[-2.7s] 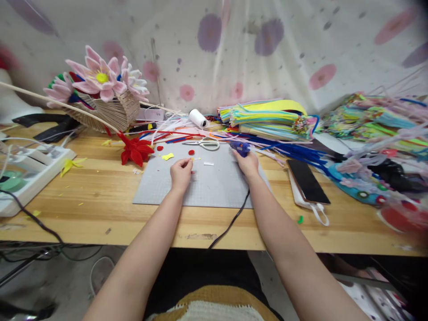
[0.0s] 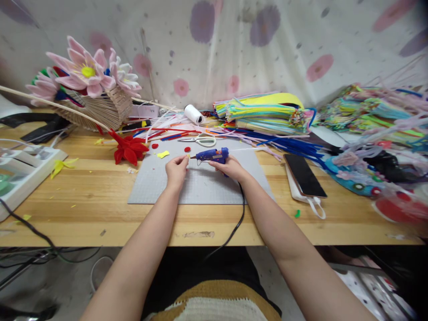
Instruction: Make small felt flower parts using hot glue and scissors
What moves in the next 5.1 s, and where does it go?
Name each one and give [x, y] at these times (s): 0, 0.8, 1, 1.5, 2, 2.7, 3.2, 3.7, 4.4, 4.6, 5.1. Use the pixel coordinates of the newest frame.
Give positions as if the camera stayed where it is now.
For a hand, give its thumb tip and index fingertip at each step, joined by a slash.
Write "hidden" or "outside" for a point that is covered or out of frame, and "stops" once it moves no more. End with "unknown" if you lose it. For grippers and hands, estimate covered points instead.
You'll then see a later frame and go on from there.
blue hot glue gun: [215, 155] [227, 150] [229, 149] [244, 145] [243, 148] stops
left hand: [188, 156]/[189, 156] [189, 155]/[188, 156] [189, 155]/[188, 156] [189, 155]/[186, 158] [187, 156]/[183, 159] [189, 149]/[192, 158] [194, 157]/[187, 154] [195, 157]/[184, 153] [195, 162]/[199, 141] [196, 155]/[194, 138] [165, 148]/[166, 152]
right hand: [209, 162]/[213, 167] [218, 155]/[224, 162] [220, 154]/[225, 161] [236, 149]/[241, 150] [236, 162]/[247, 163] [195, 163]/[197, 158] [194, 165]/[198, 157] [194, 166]/[197, 155] [213, 156]/[215, 152] stops

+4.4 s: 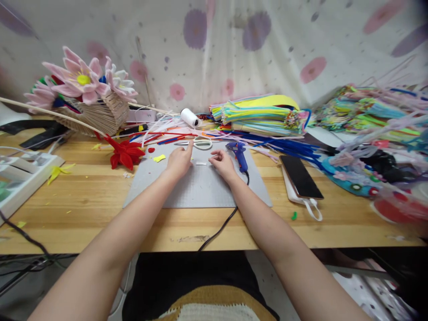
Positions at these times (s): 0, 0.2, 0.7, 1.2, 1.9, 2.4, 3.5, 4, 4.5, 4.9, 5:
blue hot glue gun: [239, 152] [239, 152] [239, 152] [239, 152] [239, 152] [239, 152] [239, 152] [239, 152] [239, 151] [224, 148] [212, 156]
tiny pale felt strip: hidden hidden hidden hidden hidden [193, 166] [193, 163] [191, 162] [186, 164] [182, 162] [181, 162]
left hand: [191, 165]/[195, 145] [192, 159]/[190, 141] [161, 152]/[162, 156] [167, 158]/[165, 162] [195, 170]/[193, 160] [190, 168]/[192, 167] [194, 167]/[193, 162] [191, 165]/[192, 162] [184, 165]/[186, 165] [181, 163]/[181, 164] [180, 162]/[180, 164]
right hand: [209, 159]/[211, 155] [209, 161]/[211, 156] [210, 160]/[211, 157] [205, 162]/[205, 156] [196, 165]/[196, 159] [197, 165]/[197, 160] [195, 163]/[191, 164] [205, 156]/[203, 160] [235, 160]/[240, 155] [215, 157]/[215, 158] [206, 163]/[209, 166]

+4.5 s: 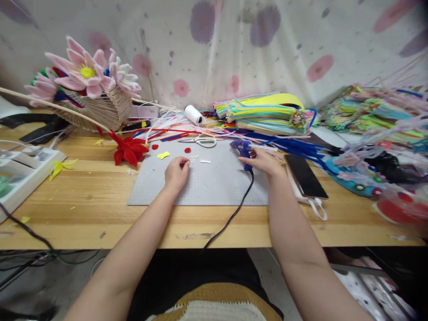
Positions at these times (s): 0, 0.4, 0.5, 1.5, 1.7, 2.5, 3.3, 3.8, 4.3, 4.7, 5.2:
blue hot glue gun: [244, 149] [229, 146] [218, 153] [211, 158] [211, 158] [225, 152] [239, 150] stops
small yellow felt piece: [164, 155] [164, 155] [164, 155] [164, 155] [164, 155] [164, 155] [164, 155] [161, 156] [163, 154] [193, 160] [192, 163]
tiny pale felt strip: [190, 161] [186, 159] [185, 159] [186, 159] [186, 159] [183, 159] [151, 148] [147, 150] [150, 150] [175, 155] [188, 161]
left hand: [188, 162]/[189, 162] [185, 160]/[185, 161] [184, 159]/[184, 161] [185, 159]/[185, 161] [185, 159]/[185, 161] [183, 157]/[183, 159] [151, 147]/[150, 149] [145, 149]/[145, 151] [149, 149]/[148, 150] [176, 153]/[174, 154] [190, 160]/[187, 161]
right hand: [239, 158]/[244, 153] [221, 154]/[220, 155] [211, 160]/[213, 164] [204, 165]/[205, 166] [204, 165]/[205, 166] [217, 159]/[220, 161] [216, 160]/[222, 160] [164, 155]/[164, 147] [170, 148]/[172, 142] [195, 158]/[198, 148] [193, 162]/[198, 154]

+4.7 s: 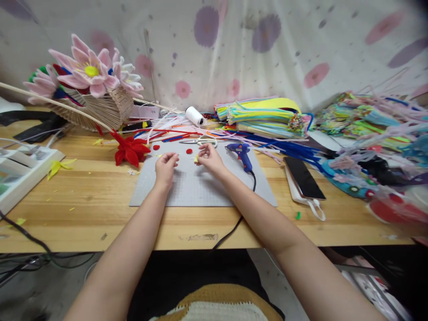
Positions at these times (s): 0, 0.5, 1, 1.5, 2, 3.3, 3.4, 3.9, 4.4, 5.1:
tiny pale felt strip: [178, 156] [191, 162] [191, 163] [190, 163] [189, 162] hidden hidden hidden hidden hidden
left hand: [179, 154]/[176, 155] [193, 161]/[190, 162] [192, 162]/[189, 164] [192, 162]/[188, 164] [191, 161]/[188, 164] [189, 161]/[188, 164] [189, 161]/[188, 163] [189, 161]/[188, 164] [190, 162]/[188, 165] [195, 162]/[193, 162]
right hand: [197, 159]/[200, 150] [195, 163]/[200, 156] [194, 165]/[199, 156] [193, 165]/[199, 156] [193, 166]/[197, 157] [192, 169]/[195, 159] [193, 169]/[196, 159] [199, 170]/[197, 159] [193, 163]/[198, 158] [194, 162]/[200, 157]

